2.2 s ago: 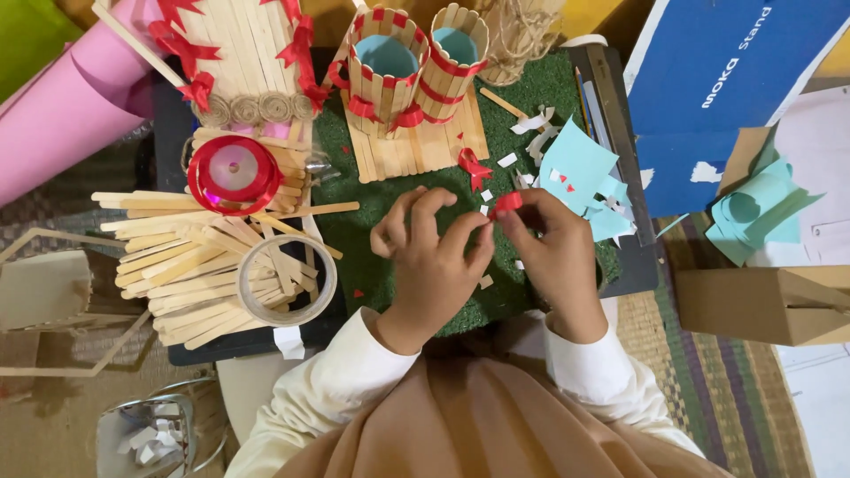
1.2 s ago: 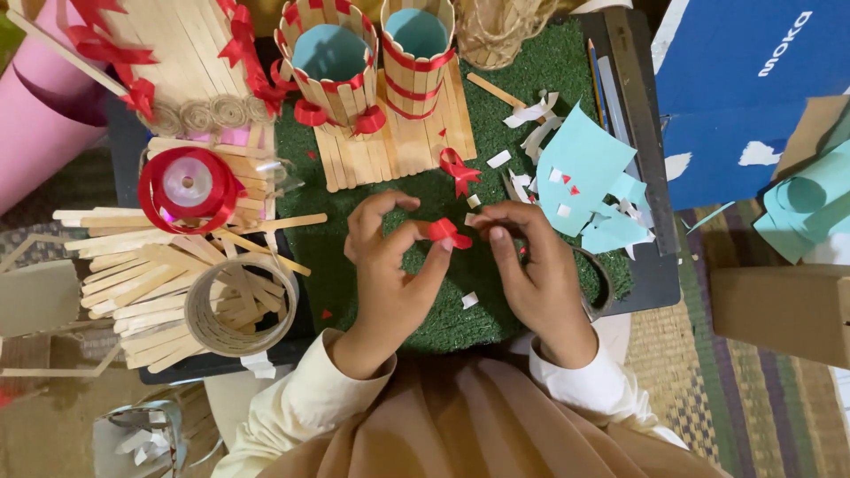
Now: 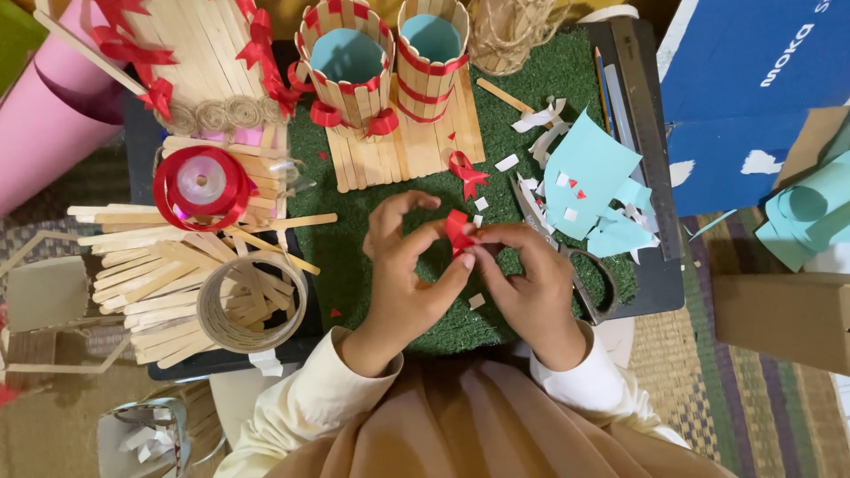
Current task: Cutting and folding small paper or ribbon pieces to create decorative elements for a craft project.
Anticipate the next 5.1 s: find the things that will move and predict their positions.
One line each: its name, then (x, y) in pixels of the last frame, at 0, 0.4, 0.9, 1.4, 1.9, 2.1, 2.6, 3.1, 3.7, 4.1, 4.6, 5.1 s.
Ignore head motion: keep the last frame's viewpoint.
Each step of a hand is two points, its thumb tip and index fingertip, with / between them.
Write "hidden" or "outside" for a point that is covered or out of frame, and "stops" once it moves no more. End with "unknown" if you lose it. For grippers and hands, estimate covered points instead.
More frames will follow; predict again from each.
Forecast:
red ribbon bow: (458, 232) (446, 238) (441, 234) (442, 237) (440, 235) (461, 223) (443, 251) (434, 254) (446, 226) (423, 246) (441, 268) (458, 244)
left hand: (475, 258)/(467, 233) (462, 244)/(463, 240) (455, 242)/(451, 249) (456, 240)/(443, 256) (457, 239)/(450, 250) (472, 255)/(463, 226) (465, 261)/(467, 253) (461, 258)/(461, 253) (460, 249)/(452, 255) (457, 252)/(457, 250) (464, 257)/(461, 258) (482, 260)/(469, 251)
right hand: (479, 247)/(483, 236) (476, 248)/(488, 221) (484, 246)/(477, 235) (466, 251)/(471, 231) (475, 246)/(468, 240) (492, 240)/(487, 233) (476, 254)/(476, 252) (470, 259)/(472, 248) (481, 238)/(473, 239) (475, 243)/(461, 246) (479, 260)/(471, 252) (493, 244)/(488, 248)

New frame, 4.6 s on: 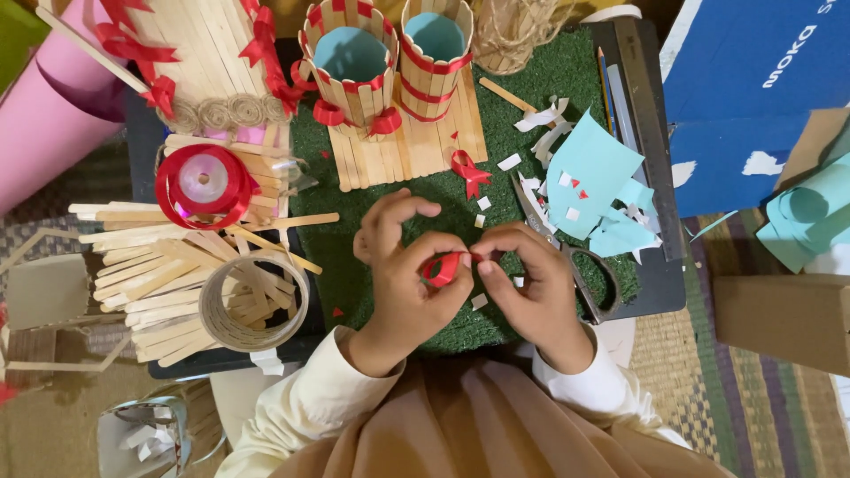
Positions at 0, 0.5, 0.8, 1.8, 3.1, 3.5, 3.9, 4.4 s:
red ribbon bow: (444, 267) (460, 243) (462, 244) (459, 239) (438, 227) (435, 233) (439, 240) (443, 242)
metal scissors with dark handles: (562, 248) (562, 248) (562, 248) (562, 248) (585, 274) (607, 311) (599, 319) (498, 354)
left hand: (467, 256)/(464, 257) (485, 258)/(472, 250) (486, 258)/(476, 243) (477, 250)/(467, 246) (451, 236)/(443, 241) (448, 240)/(439, 248) (457, 246)/(447, 251) (462, 256)/(451, 257)
right hand: (482, 259)/(474, 251) (496, 243)/(491, 247) (490, 247)/(486, 250) (484, 242)/(477, 250) (582, 301)/(615, 275) (609, 325)/(590, 318) (588, 386)/(580, 292) (528, 444)/(491, 346)

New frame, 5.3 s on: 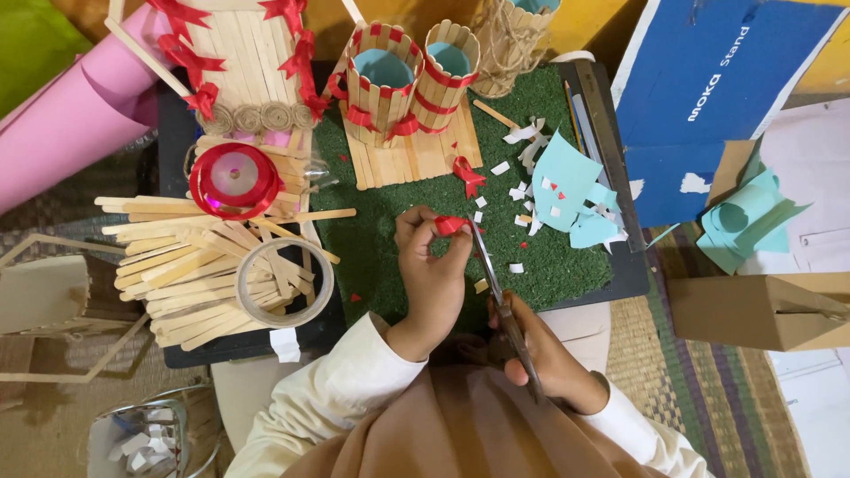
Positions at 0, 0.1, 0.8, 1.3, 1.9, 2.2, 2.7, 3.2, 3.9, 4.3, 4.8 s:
red ribbon bow: (452, 226) (451, 227) (449, 228) (452, 230) (453, 228) (453, 230) (457, 232) (464, 235) (456, 229) (465, 232) (466, 236)
left hand: (470, 234)/(466, 233) (469, 236)/(464, 233) (467, 238)/(464, 236) (468, 240)/(459, 229) (471, 241)/(463, 238) (470, 241)/(462, 238) (473, 244)/(465, 240) (484, 243)/(458, 259) (477, 235)/(457, 254) (485, 239)/(468, 258) (485, 242)/(460, 261)
right hand: (523, 377)/(487, 316) (522, 379)/(490, 320) (505, 383)/(485, 317) (509, 386)/(484, 316) (535, 388)/(485, 325) (522, 391)/(481, 320) (534, 384)/(486, 319) (534, 396)/(493, 325) stops

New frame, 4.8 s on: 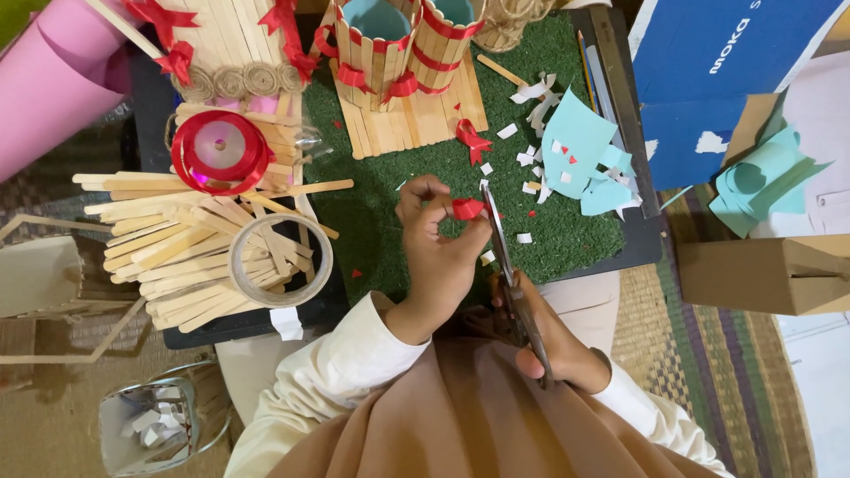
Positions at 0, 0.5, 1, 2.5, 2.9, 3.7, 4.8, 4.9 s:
red ribbon bow: (467, 210) (468, 211) (473, 212) (464, 205) (462, 204) (463, 208) (446, 188) (446, 188)
metal scissors with dark handles: (510, 281) (510, 281) (513, 281) (512, 287) (512, 292) (510, 290) (535, 265) (544, 258)
left hand: (489, 216)/(461, 237) (487, 220)/(458, 239) (492, 222)/(464, 238) (488, 210)/(466, 233) (487, 211)/(465, 232) (485, 212)/(457, 233) (462, 188)/(448, 209) (461, 188)/(448, 209)

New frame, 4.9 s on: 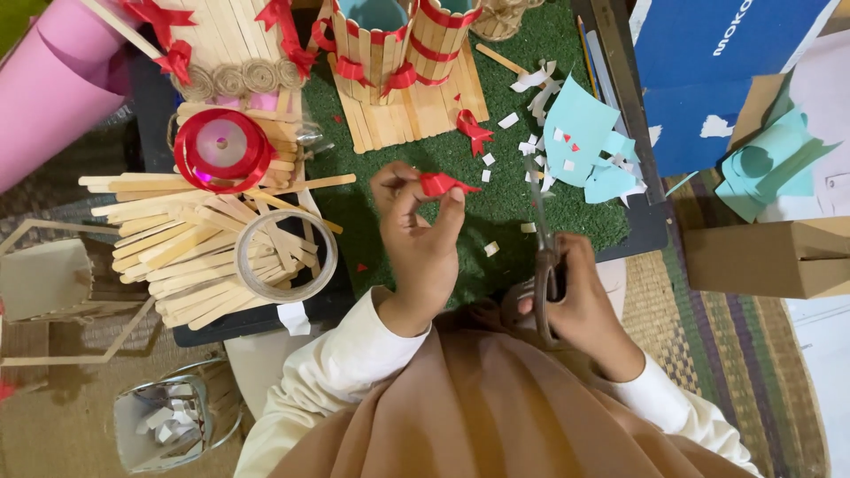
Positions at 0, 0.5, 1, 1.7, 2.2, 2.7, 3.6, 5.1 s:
metal scissors with dark handles: (543, 252) (508, 288) (505, 277) (503, 277) (500, 277) (499, 277) (503, 282) (563, 230)
left hand: (459, 184)/(445, 205) (455, 185)/(442, 207) (468, 194)/(454, 216) (474, 194)/(455, 223) (473, 195)/(452, 225) (471, 197)/(445, 226) (472, 198)/(450, 222) (435, 180)/(420, 167)
right hand: (540, 381)/(490, 300) (539, 365)/(488, 295) (540, 366)/(487, 298) (533, 363)/(488, 299) (532, 370)/(488, 301) (526, 373)/(490, 303) (529, 378)/(491, 306) (549, 251)/(591, 244)

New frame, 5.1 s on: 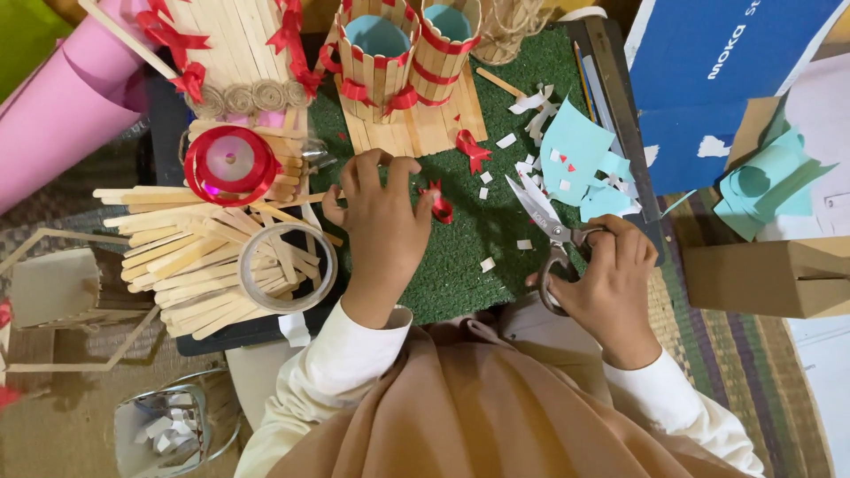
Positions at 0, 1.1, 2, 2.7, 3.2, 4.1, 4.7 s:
red ribbon bow: (440, 206) hidden (430, 175) stops
metal scissors with dark handles: (558, 236) (446, 168) (480, 207) (484, 215) (484, 217) (485, 218) (488, 227)
left hand: (432, 189)/(417, 176) (430, 159)/(442, 184) (472, 203)/(468, 214) (477, 214)/(473, 225) (476, 215)/(472, 230) (478, 217)/(476, 227) (482, 229)/(477, 234)
right hand: (545, 257)/(586, 250) (495, 183)/(487, 152) (496, 168)/(499, 173) (585, 127)/(581, 105) (577, 127)/(577, 123) (531, 160)/(533, 132) (524, 157)/(524, 166)

